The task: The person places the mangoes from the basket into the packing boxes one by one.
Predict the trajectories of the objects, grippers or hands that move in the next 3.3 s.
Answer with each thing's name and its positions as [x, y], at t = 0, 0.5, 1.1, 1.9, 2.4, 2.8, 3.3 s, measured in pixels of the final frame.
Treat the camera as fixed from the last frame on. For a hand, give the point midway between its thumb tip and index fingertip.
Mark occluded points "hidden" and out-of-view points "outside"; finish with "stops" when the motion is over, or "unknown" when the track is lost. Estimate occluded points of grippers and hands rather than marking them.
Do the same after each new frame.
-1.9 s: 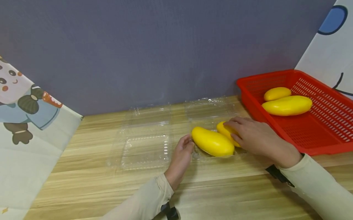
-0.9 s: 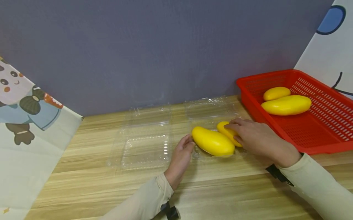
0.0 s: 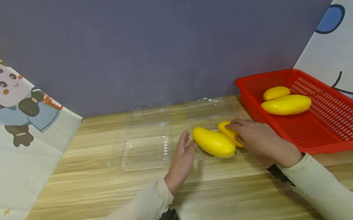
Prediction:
left hand: [192, 136] [193, 138] [190, 135] [142, 116] [110, 139] [115, 144] [119, 144]
right hand: [233, 134] [233, 134] [234, 135] [234, 136] [236, 134] [247, 124] [286, 106]

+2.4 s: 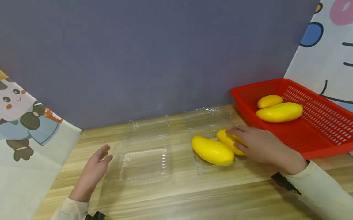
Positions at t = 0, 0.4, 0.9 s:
left hand: [109, 149] [114, 154] [118, 154]
right hand: [232, 140] [243, 131] [278, 112]

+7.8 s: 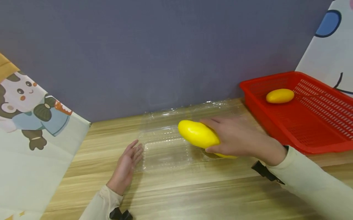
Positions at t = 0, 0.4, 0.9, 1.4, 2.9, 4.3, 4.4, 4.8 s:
large yellow mango: [200, 134] [180, 141] [166, 146] [157, 151] [154, 152] stops
right hand: [204, 137] [185, 143] [168, 149] [159, 153] [152, 155] stops

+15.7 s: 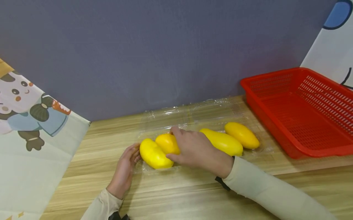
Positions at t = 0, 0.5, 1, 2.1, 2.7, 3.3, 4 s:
right hand: [171, 146] [169, 149] [172, 147] [174, 147] [170, 145] [153, 169] [157, 158]

